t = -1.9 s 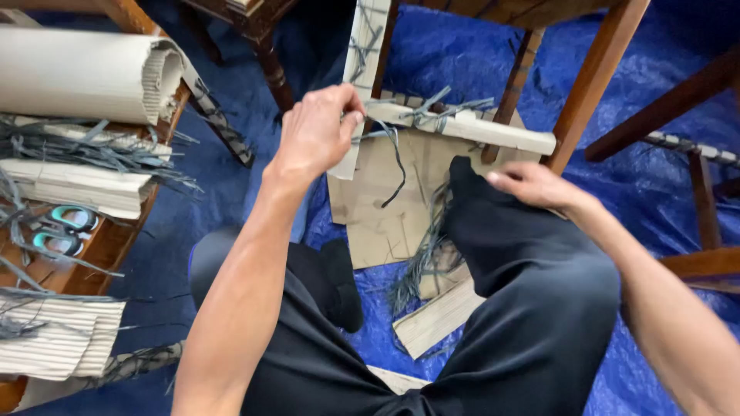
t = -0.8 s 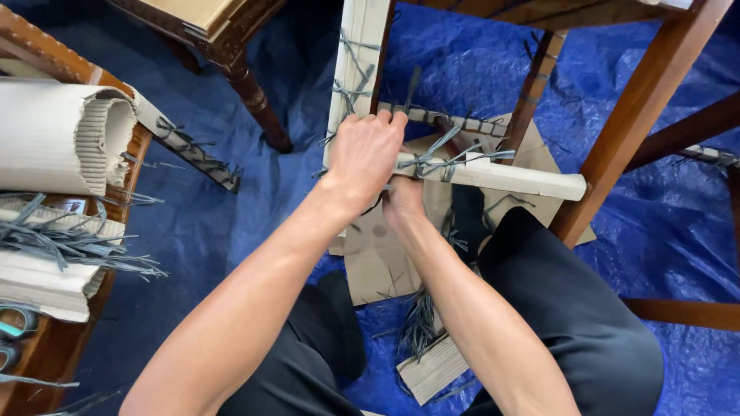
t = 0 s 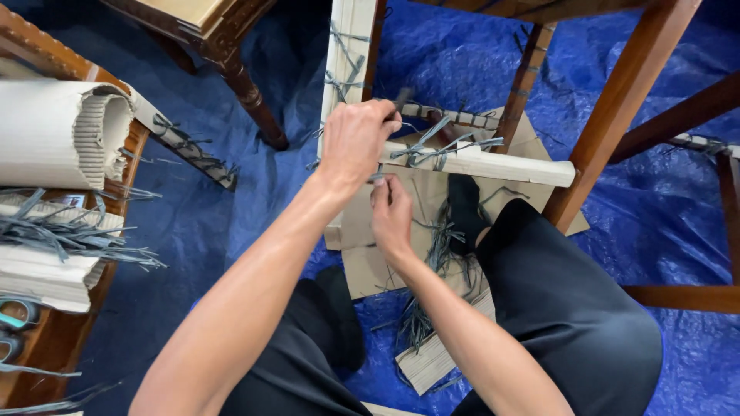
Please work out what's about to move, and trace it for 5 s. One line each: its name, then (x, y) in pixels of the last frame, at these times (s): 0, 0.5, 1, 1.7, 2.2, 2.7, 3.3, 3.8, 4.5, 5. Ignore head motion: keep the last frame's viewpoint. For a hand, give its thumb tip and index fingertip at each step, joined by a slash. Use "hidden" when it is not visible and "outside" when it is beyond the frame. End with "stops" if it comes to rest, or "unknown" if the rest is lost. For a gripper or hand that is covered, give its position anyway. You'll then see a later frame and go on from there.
gray plastic twine strand: (379, 171) (384, 143) (401, 135) (384, 182) (385, 173) (374, 154) (375, 131) (371, 137) (371, 138) (383, 129)
left hand: (400, 123)/(392, 119) (371, 148)/(374, 147) (368, 159)/(380, 148) (377, 156)/(383, 137) (379, 148)/(384, 134) (380, 126)/(372, 124) (379, 142)/(372, 130) (372, 138)/(365, 132) (374, 114)/(368, 106) (381, 147)/(370, 143)
right hand: (379, 179)/(372, 188) (402, 89)/(398, 109) (423, 60)/(427, 53) (373, 179)/(372, 169) (375, 169)/(368, 169) (362, 174)/(365, 174) (379, 110)/(381, 128) (380, 151)/(376, 142) (376, 150)/(372, 144) (382, 133)/(390, 151)

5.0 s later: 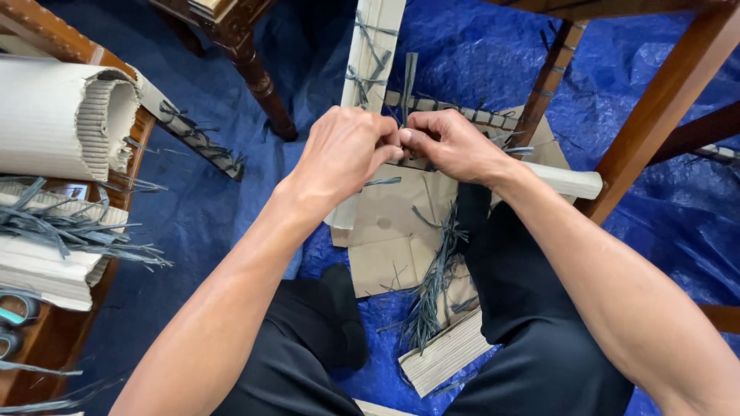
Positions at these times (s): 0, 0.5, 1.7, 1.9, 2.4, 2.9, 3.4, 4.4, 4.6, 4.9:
gray plastic twine strand: (404, 129) (397, 147) (406, 142) (404, 148) (408, 149) (405, 151) (408, 143) (408, 146) (405, 145) (404, 151)
left hand: (401, 150)/(389, 143) (388, 150)/(392, 123) (380, 175)/(383, 170) (381, 177)/(381, 170) (381, 175)/(384, 173) (404, 135)/(390, 139) (397, 80)/(398, 81) (397, 132)/(399, 123) (397, 138)/(394, 133) (377, 149)/(381, 150)
right hand: (402, 133)/(409, 152) (402, 148)/(402, 148) (413, 111)/(417, 109) (428, 115)/(444, 130) (404, 134)/(412, 131) (404, 133)/(406, 136) (405, 136)/(407, 148) (412, 132)/(414, 123) (412, 137)/(415, 127) (427, 118)/(429, 116)

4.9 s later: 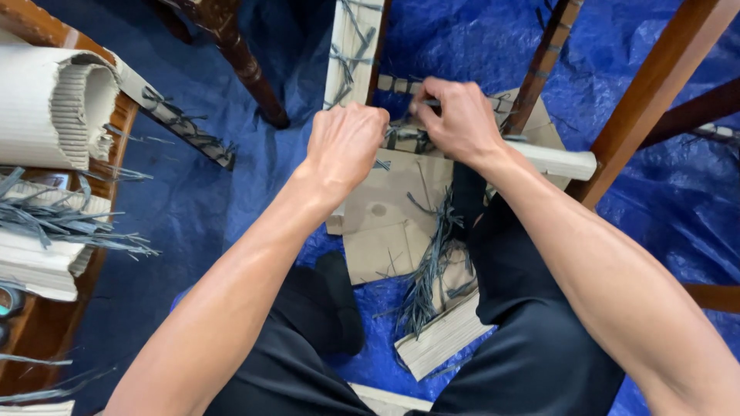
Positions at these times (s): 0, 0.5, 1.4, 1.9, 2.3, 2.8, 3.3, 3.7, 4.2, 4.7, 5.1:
bundle of gray twine strands: (428, 263) (418, 271) (418, 254) (391, 257) (386, 253) (390, 248) (393, 247) (369, 279) (385, 305) stops
gray plastic twine strand: hidden hidden hidden hidden hidden (422, 208) (413, 182) (429, 133) (543, 122) (484, 133) (478, 153)
left hand: (368, 135)/(372, 136) (396, 103)/(391, 79) (401, 148)/(397, 138) (402, 210)/(386, 204) (403, 220)/(395, 209) (407, 212)/(391, 203) (422, 168)/(412, 168) (440, 94)/(432, 100) (517, 149)/(514, 141) (463, 171)/(446, 145) (474, 165)/(481, 168)
right hand: (418, 102)/(419, 100) (400, 250)/(417, 249) (410, 262)/(406, 264) (379, 276)/(384, 269) (367, 275)/(377, 264) (381, 258)/(387, 255) (389, 248)/(386, 259) (366, 294)/(378, 290) (540, 159)/(520, 174) (505, 137)/(495, 136) (498, 144)/(492, 132)

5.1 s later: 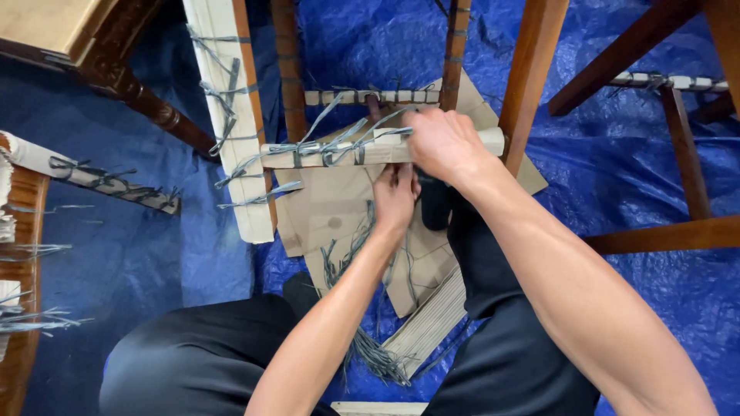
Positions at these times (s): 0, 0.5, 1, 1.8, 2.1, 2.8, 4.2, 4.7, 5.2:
gray plastic twine strand: (407, 150) (414, 174) (413, 172) (399, 165) (411, 149) (411, 140) (407, 149) (410, 148) (411, 144)
left hand: (408, 161)/(416, 163) (412, 179)/(408, 192) (427, 133)/(414, 129) (420, 148)/(406, 151) (425, 120)/(409, 117) (424, 124)/(411, 109) (400, 148)/(401, 146) (397, 165)/(386, 159) (392, 170)/(392, 165)
right hand: (420, 139)/(413, 127) (417, 161)/(418, 163) (406, 180)/(401, 193) (399, 167)/(399, 158) (425, 218)/(440, 228) (415, 129)/(407, 133) (417, 147)/(423, 135) (422, 133)/(424, 131) (419, 137)/(431, 145)

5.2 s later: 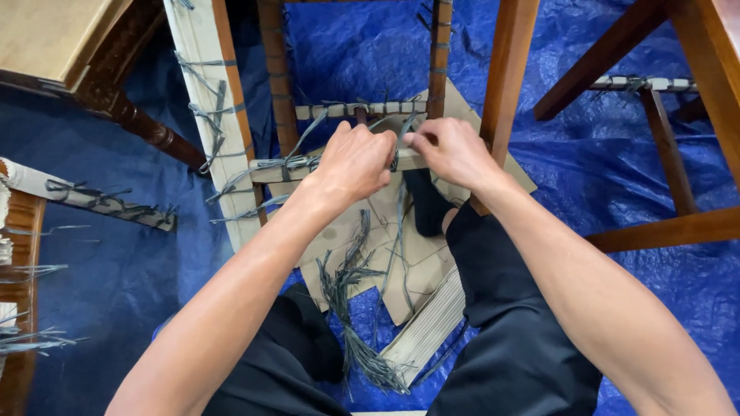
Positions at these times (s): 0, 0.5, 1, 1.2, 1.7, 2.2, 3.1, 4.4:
left hand: (381, 171)/(380, 166) (382, 171)/(381, 173) (375, 175)/(375, 183) (376, 183)/(377, 188) (391, 131)/(384, 133) (379, 124)/(382, 122) (386, 144)/(387, 134) (387, 148)/(383, 147)
right hand: (406, 138)/(418, 146) (397, 147)/(399, 145) (400, 140)/(407, 140) (397, 137)/(406, 139) (395, 143)/(396, 147) (397, 145)/(397, 158) (404, 154)/(406, 142) (461, 170)/(479, 171)

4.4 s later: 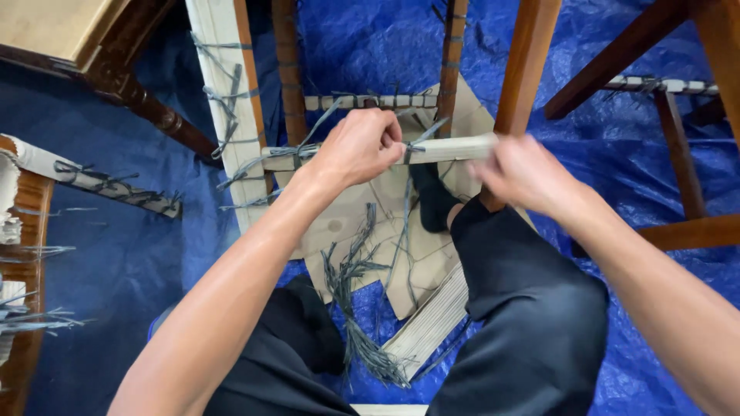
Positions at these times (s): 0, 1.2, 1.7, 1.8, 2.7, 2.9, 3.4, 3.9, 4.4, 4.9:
bundle of gray twine strands: (348, 314) (348, 314) (356, 307) (354, 307) (363, 301) (377, 286) (392, 289) (394, 290) (400, 313) (411, 326)
gray plastic twine strand: (408, 149) (394, 182) (394, 182) (394, 182) (394, 182) (394, 182) (394, 182) (394, 182) (394, 182) hidden
gray plastic twine strand: hidden hidden hidden hidden hidden hidden hidden (359, 261) (335, 224) (410, 214)
left hand: (396, 144)/(392, 143) (361, 251)/(361, 244) (374, 291)/(370, 282) (364, 289)/(359, 280) (354, 269)/(346, 265) (372, 260)/(361, 256) (358, 251)/(350, 237) (352, 263)/(361, 249) (303, 200)/(317, 201) (412, 178)/(419, 183)
right hand: (469, 168)/(487, 170) (554, 283)/(558, 293) (599, 277)/(590, 279) (546, 280)/(548, 279) (474, 314)/(480, 303) (419, 324)/(433, 282) (374, 284)/(375, 293) (377, 282)/(376, 292) (386, 304)/(392, 314) (431, 227)/(404, 205)

